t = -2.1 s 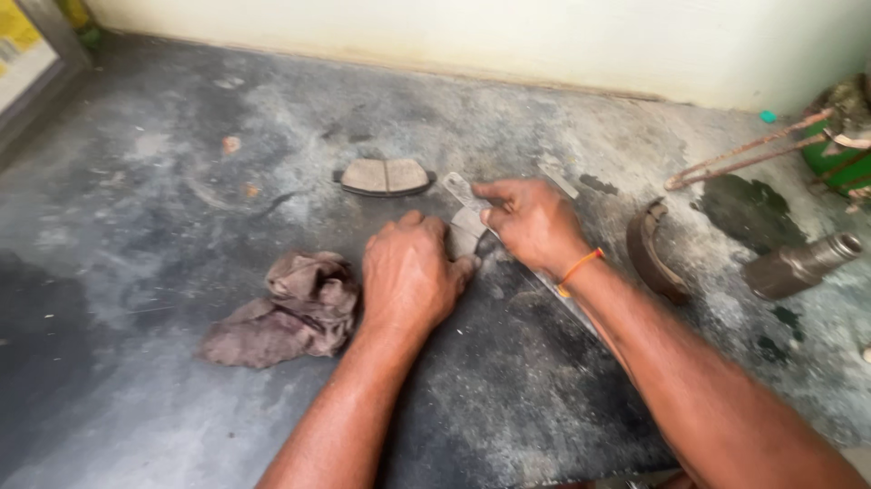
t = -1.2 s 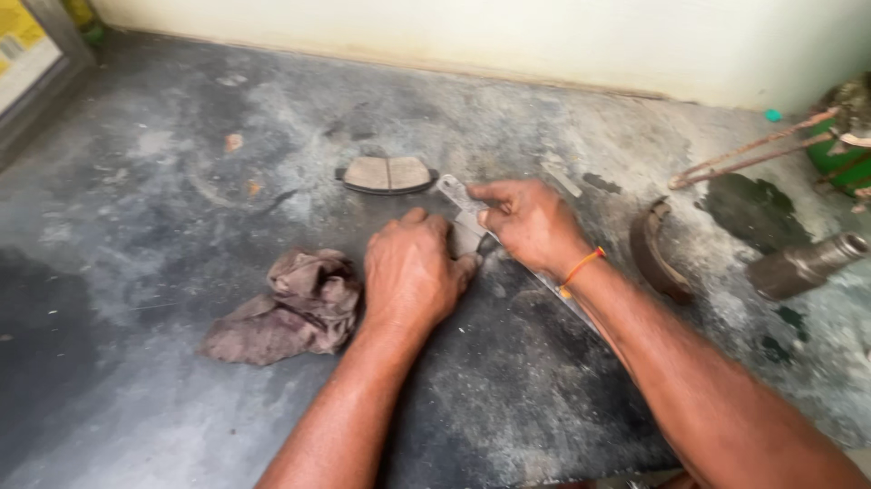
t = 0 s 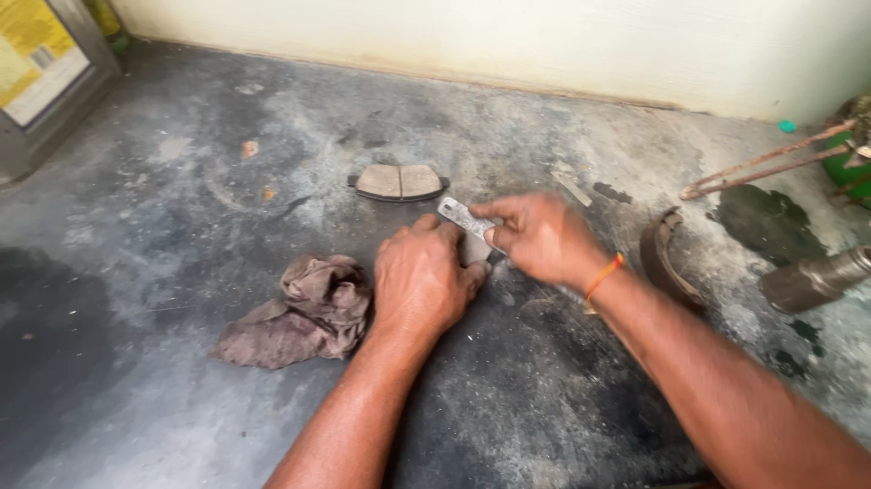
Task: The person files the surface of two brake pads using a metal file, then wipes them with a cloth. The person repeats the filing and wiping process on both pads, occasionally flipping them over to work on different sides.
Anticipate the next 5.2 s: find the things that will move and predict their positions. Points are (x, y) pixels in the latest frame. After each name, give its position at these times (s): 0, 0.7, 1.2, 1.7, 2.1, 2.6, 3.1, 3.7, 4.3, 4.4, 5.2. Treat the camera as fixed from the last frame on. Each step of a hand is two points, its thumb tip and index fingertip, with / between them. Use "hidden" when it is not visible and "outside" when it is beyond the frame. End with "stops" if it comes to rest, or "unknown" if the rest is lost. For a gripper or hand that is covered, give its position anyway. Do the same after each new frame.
flat metal file: (544, 266) (554, 289) (561, 302) (562, 308) (551, 287) (546, 280) (545, 273) (545, 276) (550, 285) (552, 282) (560, 290)
right hand: (493, 243)/(479, 223) (515, 247)/(509, 222) (518, 252)/(513, 222) (508, 249)/(504, 214) (504, 234)/(500, 203) (496, 225)/(490, 196) (497, 223)/(489, 196) (491, 240)/(479, 211) (493, 231)/(485, 202) (510, 248)/(500, 223) (505, 256)/(495, 222)

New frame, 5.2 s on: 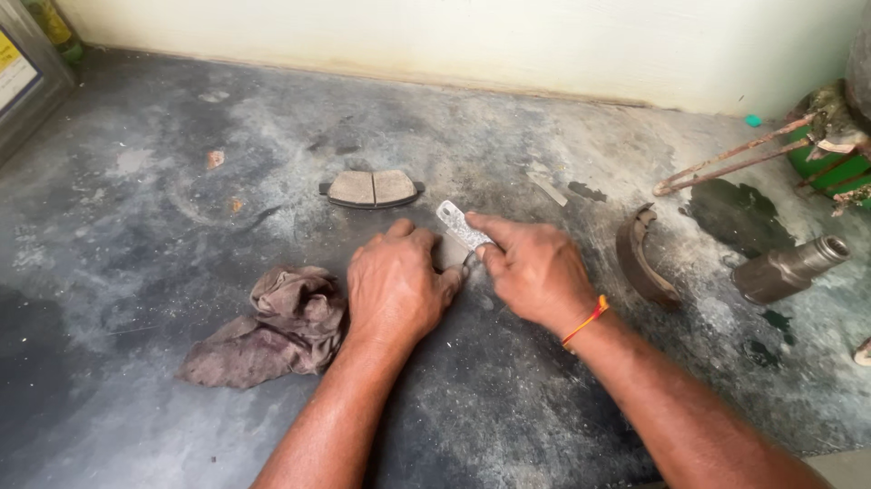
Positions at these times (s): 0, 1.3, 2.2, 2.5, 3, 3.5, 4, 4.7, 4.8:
grey brake pad: (452, 250) (472, 243) (469, 231) (466, 231) (444, 234) (413, 235) (434, 235) (428, 224) (427, 222)
flat metal file: (539, 288) (561, 251) (556, 251) (556, 251) (575, 240) (578, 270) stops
dirty mauve cloth: (274, 329) (274, 329) (274, 329) (274, 329) (274, 329) (274, 329) (211, 340) (402, 234) (407, 237)
left hand: (464, 277)/(436, 249) (459, 275)/(454, 229) (457, 246)/(448, 229) (451, 247)/(441, 237) (414, 229)/(416, 219) (416, 246)/(409, 221) (406, 224)/(403, 203) (401, 220)/(410, 202) (399, 220)/(409, 199)
right hand: (484, 255)/(472, 221) (527, 211)/(529, 188) (527, 214)/(528, 191) (527, 212)/(528, 188) (550, 202)/(550, 187) (433, 251)/(420, 224) (234, 316)/(204, 318) (436, 219)/(415, 197) (423, 231)/(403, 211)

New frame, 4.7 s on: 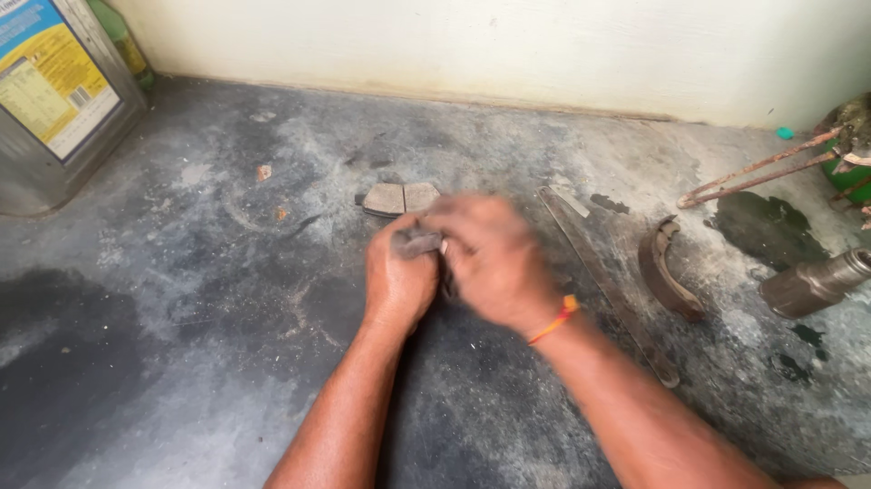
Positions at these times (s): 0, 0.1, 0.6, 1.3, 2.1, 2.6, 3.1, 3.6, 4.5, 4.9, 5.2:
grey brake pad: (453, 238) (452, 236) (448, 228) (414, 173) (369, 200) (415, 205) (380, 192) (462, 250) (480, 260) (458, 265) (483, 257)
dirty mauve cloth: (427, 247) (433, 250) (509, 231) (475, 257) (151, 430) (500, 258) (70, 475) (541, 261) (537, 265) (471, 246) (529, 272)
left hand: (427, 234)/(436, 217) (425, 234)/(435, 214) (410, 225)/(417, 207) (367, 189)/(377, 165) (300, 199)/(318, 171) (354, 207)/(370, 183) (320, 197)/(333, 170) (419, 234)/(429, 223) (445, 253)/(451, 240) (446, 252)/(446, 246) (445, 249)/(447, 237)
right hand: (459, 233)/(440, 213) (447, 244)/(429, 225) (528, 211)/(510, 196) (497, 279)/(478, 240) (187, 415)/(166, 384) (484, 281)/(480, 251) (207, 398)/(194, 396) (572, 254)/(546, 244) (547, 277)/(539, 283) (480, 283)/(462, 257) (549, 260)/(524, 253)

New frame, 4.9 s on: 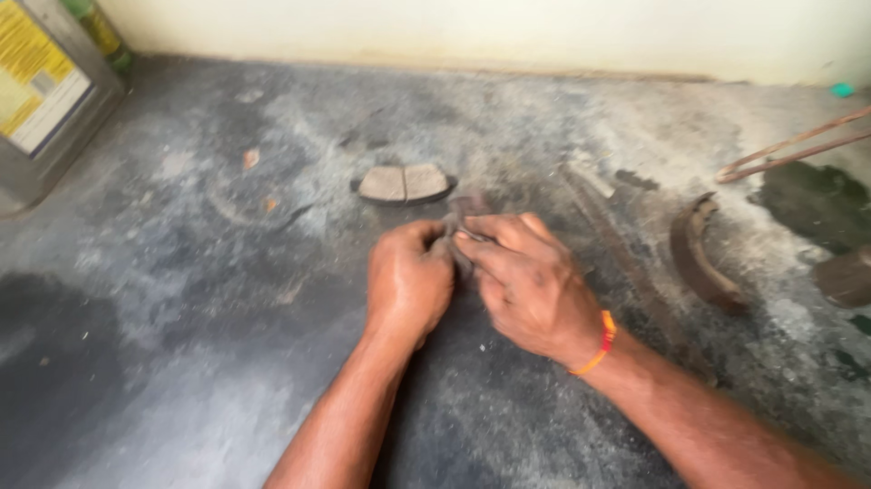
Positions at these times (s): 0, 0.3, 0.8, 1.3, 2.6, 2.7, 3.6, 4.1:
grey brake pad: (459, 246) (486, 236) (464, 243) (469, 212) (475, 224) stops
flat metal file: (630, 265) (630, 265) (630, 265) (630, 265) (554, 285) (556, 290) (546, 297) (527, 278)
dirty mauve cloth: (471, 225) (538, 253) (506, 213) (461, 356) stops
left hand: (445, 233)/(445, 225) (443, 229)/(446, 216) (442, 234)/(449, 220) (445, 222)/(431, 196) (474, 254)/(442, 224) (475, 256)/(444, 221) (478, 255)/(452, 219) (478, 256)/(453, 218)
right hand: (482, 268)/(461, 239) (561, 239)/(532, 232) (505, 272)/(484, 242) (479, 333)/(468, 320) (530, 267)/(512, 222) (533, 274)/(514, 226) (523, 263)/(500, 224) (511, 242)/(490, 208)

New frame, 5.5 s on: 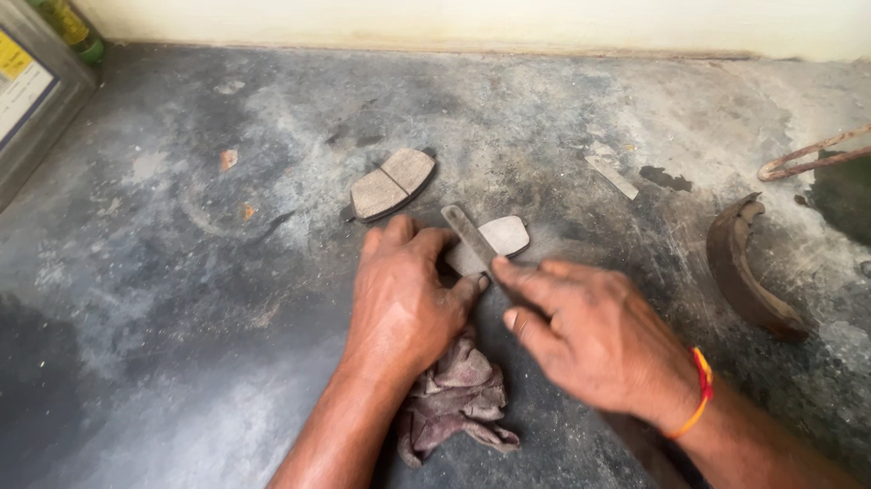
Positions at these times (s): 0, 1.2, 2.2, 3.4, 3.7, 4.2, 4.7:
flat metal file: (561, 340) (559, 346) (565, 353) (560, 338) (620, 313) (554, 350) (583, 288)
left hand: (473, 286)/(447, 240) (472, 291)/(446, 258) stops
right hand: (508, 318)/(499, 257) (510, 318)/(500, 260) (513, 323)/(509, 273) (512, 305)/(500, 253) (574, 235)/(568, 198) (504, 314)/(499, 261) (542, 243)/(543, 213)

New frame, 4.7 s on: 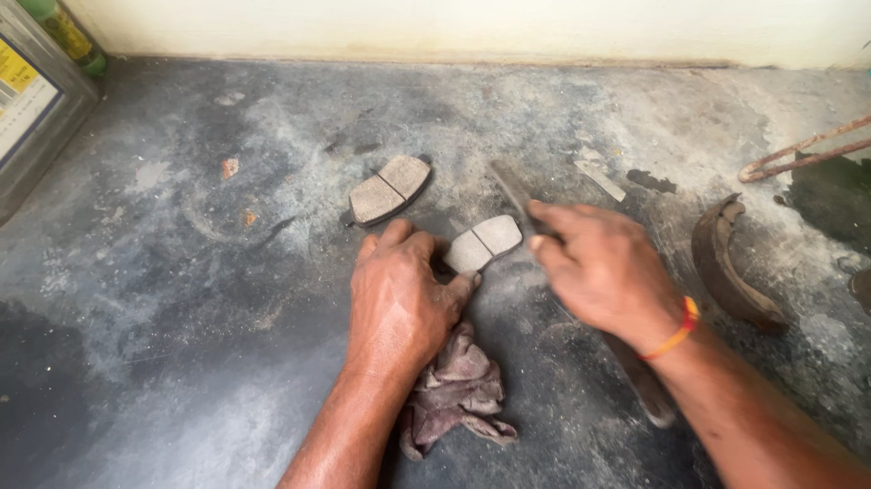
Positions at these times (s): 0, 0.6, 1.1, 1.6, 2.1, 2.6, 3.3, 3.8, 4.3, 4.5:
grey brake pad: (482, 243) (484, 237) (484, 240) (500, 253) (499, 267) (488, 260) (482, 242) stops
flat metal file: (577, 285) (548, 323) (578, 284) (583, 296) (573, 277) (561, 273) (540, 280) (525, 302) (538, 317) (531, 310)
left hand: (474, 287)/(445, 256) (469, 283)/(444, 255) (480, 285)/(445, 253) (489, 306)/(491, 292) (484, 297)/(486, 221) (481, 296)/(451, 250) (477, 277)/(449, 236) (472, 275)/(444, 240) stops
right hand: (536, 242)/(537, 213) (504, 293)/(496, 246) (535, 240)/(538, 196) (527, 250)/(523, 212) (537, 253)/(534, 211) (543, 275)/(543, 217) (513, 261)/(508, 219) (476, 301)/(489, 227) (507, 313)/(499, 257) (503, 303)/(491, 250)

